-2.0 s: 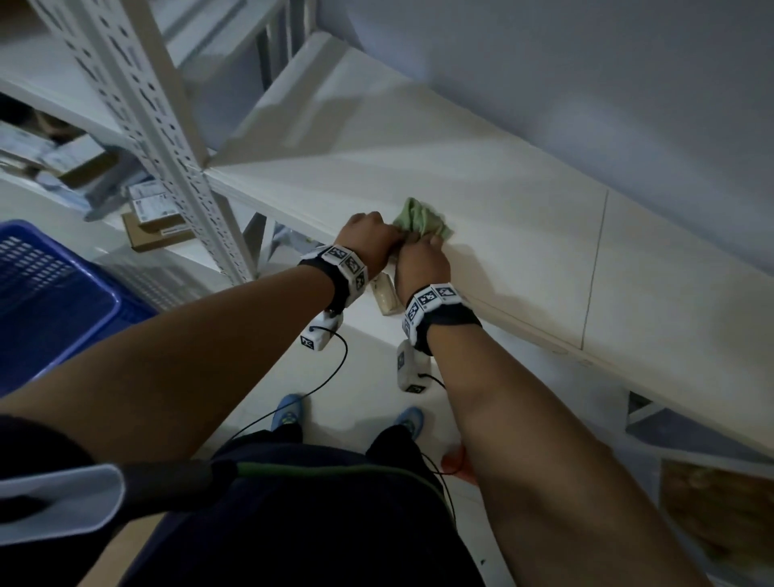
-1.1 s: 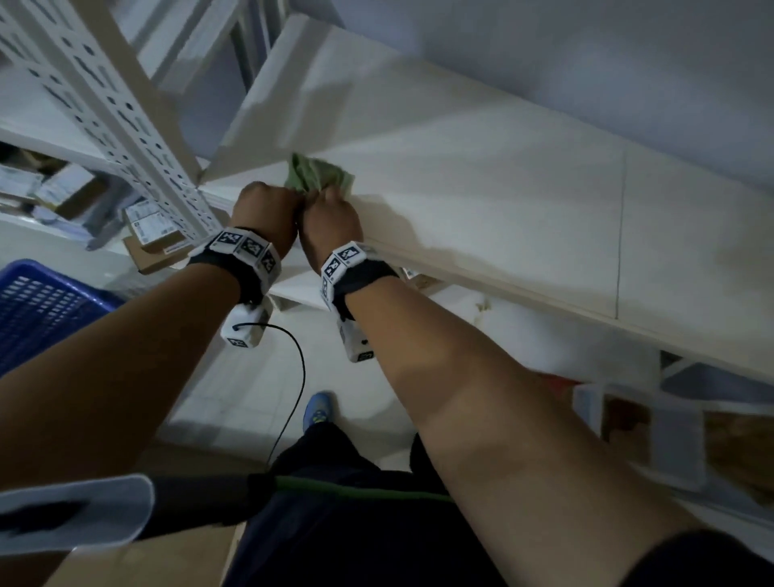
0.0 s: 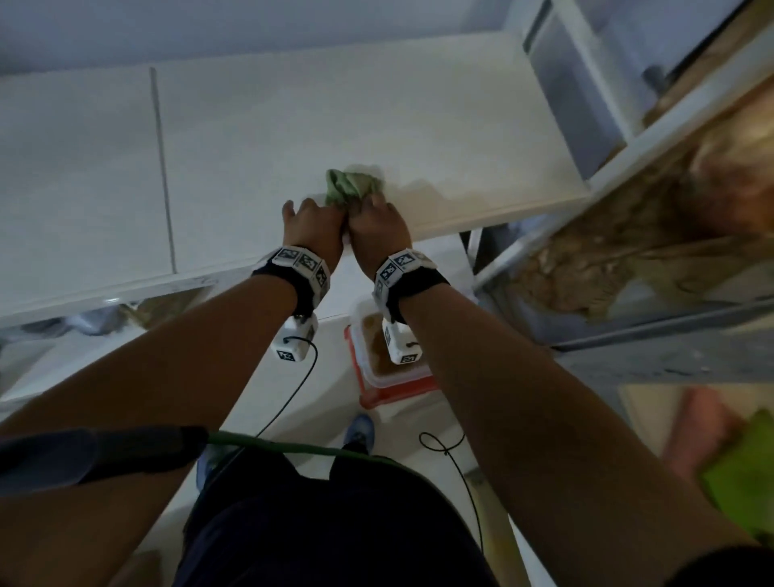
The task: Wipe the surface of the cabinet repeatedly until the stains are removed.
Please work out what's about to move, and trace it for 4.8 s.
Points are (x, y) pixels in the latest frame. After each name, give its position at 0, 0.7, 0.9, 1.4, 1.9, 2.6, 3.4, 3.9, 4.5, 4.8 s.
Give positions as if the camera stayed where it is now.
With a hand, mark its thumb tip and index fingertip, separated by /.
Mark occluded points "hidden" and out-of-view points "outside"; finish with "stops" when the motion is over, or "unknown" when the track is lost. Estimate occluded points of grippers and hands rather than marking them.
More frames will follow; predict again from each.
green cloth: (351, 188) (399, 182) (397, 185) (303, 202) outside outside outside outside outside (75, 156)
left hand: (330, 224)/(342, 231) (370, 220)/(381, 231) (367, 221)/(374, 236) (270, 239)/(283, 247) outside outside outside outside (9, 191)/(24, 185) (72, 199)/(89, 190)
right hand: (365, 246)/(362, 241) (406, 224)/(400, 225) (398, 220)/(391, 231) (292, 238)/(292, 255) outside outside outside outside (2, 173)/(21, 184) (84, 201)/(95, 213)

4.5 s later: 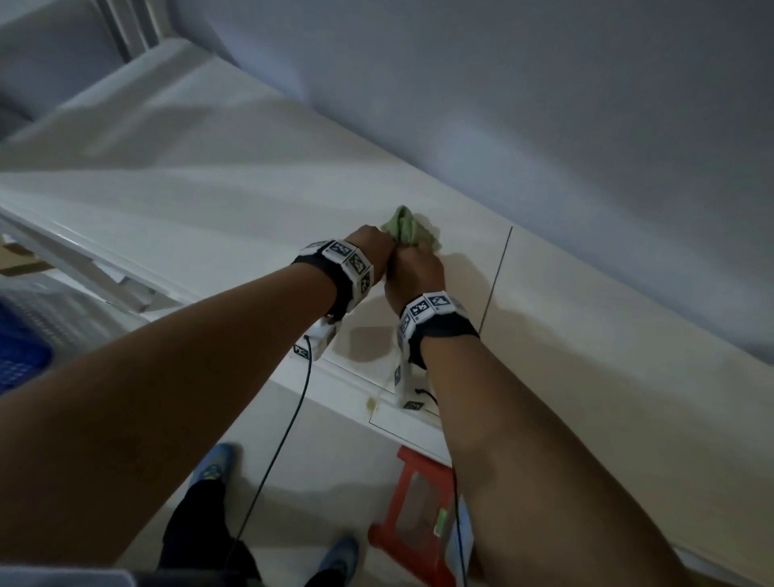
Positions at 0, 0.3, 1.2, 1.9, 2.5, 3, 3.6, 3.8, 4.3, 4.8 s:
green cloth: (409, 230) (454, 285) (655, 454) (719, 524) (586, 440) (352, 296) (101, 207) (174, 225) (227, 224) (124, 168)
left hand: (376, 263)/(382, 260) (421, 307)/(427, 300) (615, 474)/(614, 455) (674, 542)/(682, 531) (527, 465)/(546, 465) (301, 332)/(337, 327) (65, 209)/(93, 180) (136, 243)/(160, 215) (201, 248)/(224, 252) (111, 199)/(127, 199)
right hand: (397, 260)/(393, 268) (437, 323)/(432, 333) (632, 488)/(616, 493) (695, 559)/(682, 553) (569, 471)/(561, 461) (343, 324)/(352, 302) (113, 214)/(110, 195) (195, 241)/(191, 217) (225, 274)/(226, 243) (120, 213)/(129, 204)

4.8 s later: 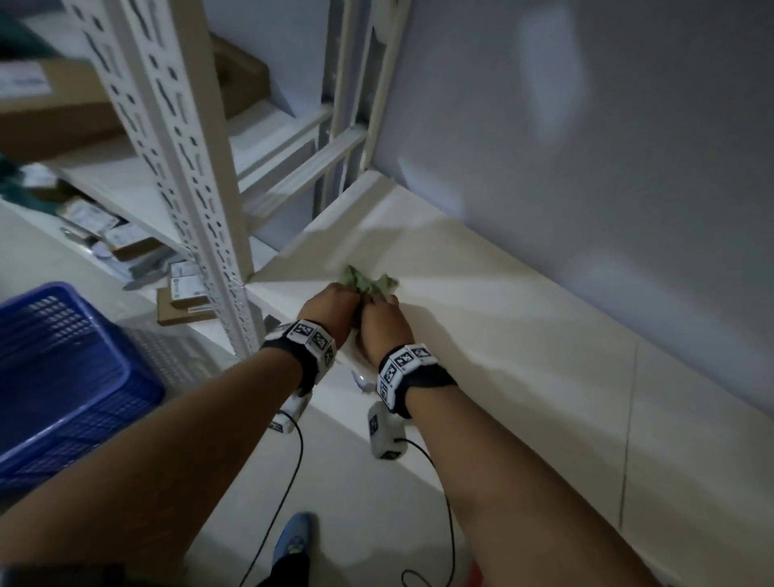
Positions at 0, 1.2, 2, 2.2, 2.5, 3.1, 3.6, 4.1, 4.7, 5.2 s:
green cloth: (368, 286) (501, 373) (653, 483) (710, 517) outside outside outside (768, 562) (551, 418) (401, 341)
left hand: (360, 310)/(362, 308) (491, 406)/(498, 399) (639, 517)/(640, 513) (693, 551)/(692, 546) outside outside outside (748, 583)/(732, 570) (537, 439)/(530, 429) (383, 359)/(380, 363)
right hand: (363, 320)/(361, 311) (491, 417)/(486, 395) (654, 532)/(641, 513) (702, 566)/(693, 537) outside outside outside outside (551, 456)/(546, 455) (401, 375)/(402, 375)

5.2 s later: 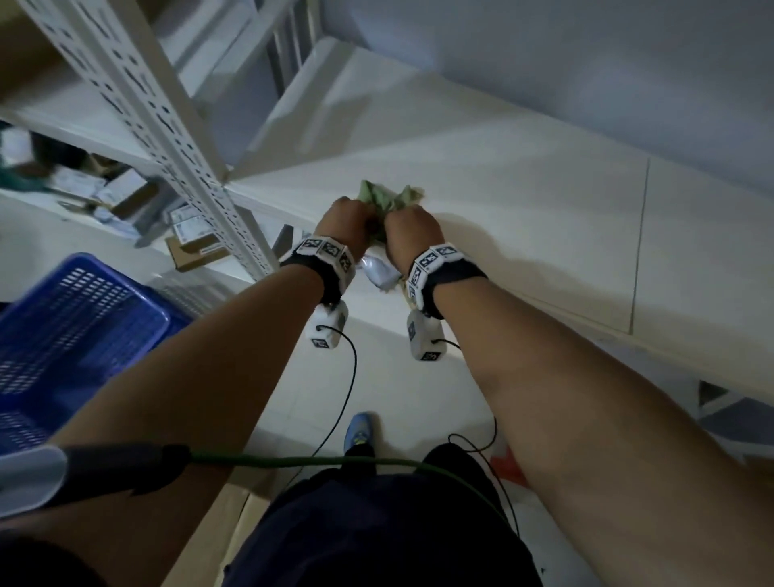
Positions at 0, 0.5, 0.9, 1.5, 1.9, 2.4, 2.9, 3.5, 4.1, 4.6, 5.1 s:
green cloth: (387, 201) (290, 163) (284, 155) (342, 178) (476, 235) (661, 287) (746, 318) (758, 315) (711, 324) (655, 285) (651, 250)
left hand: (373, 223)/(373, 230) (274, 189)/(284, 197) (274, 175)/(280, 182) (327, 208)/(327, 213) (457, 263)/(450, 269) (636, 310)/(624, 313) (717, 336)/(705, 341) (733, 333)/(717, 336) (679, 347)/(673, 350) (626, 303)/(620, 308) (624, 264)/(610, 272)
right hand: (393, 233)/(395, 235) (294, 189)/(295, 199) (291, 173)/(288, 182) (352, 205)/(346, 216) (485, 272)/(478, 276) (670, 322)/(654, 321) (743, 356)/(724, 353) (746, 346)/(726, 345) (710, 359)/(690, 358) (655, 319)/(640, 314) (646, 284)/(631, 278)

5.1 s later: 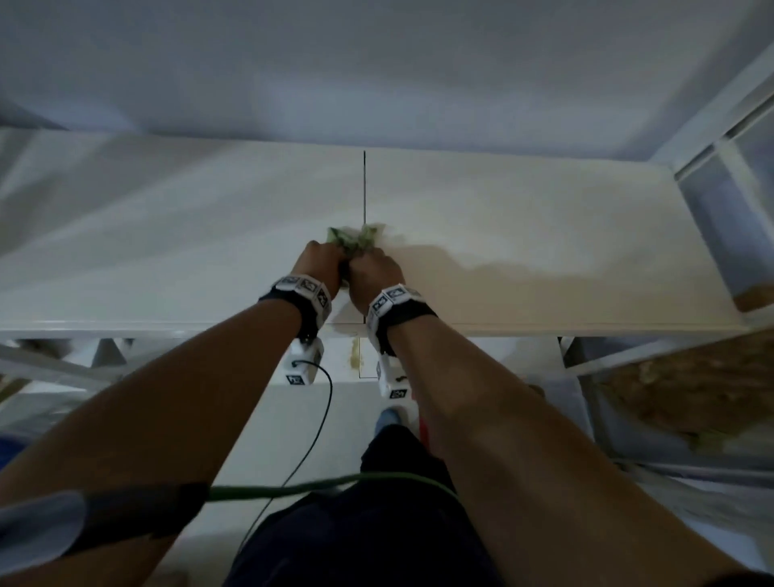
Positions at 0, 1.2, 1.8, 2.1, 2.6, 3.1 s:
green cloth: (353, 240) (352, 204) (348, 277) (346, 267) (336, 244) (309, 249)
left hand: (336, 260)/(337, 271) (338, 232)/(346, 233) (335, 305)/(347, 309) (333, 294)/(344, 301) (330, 277)/(335, 282) (303, 280)/(307, 286)
right hand: (355, 273)/(350, 271) (359, 235)/(355, 227) (357, 315)/(356, 298) (360, 309)/(357, 293) (349, 282)/(346, 261) (321, 296)/(318, 286)

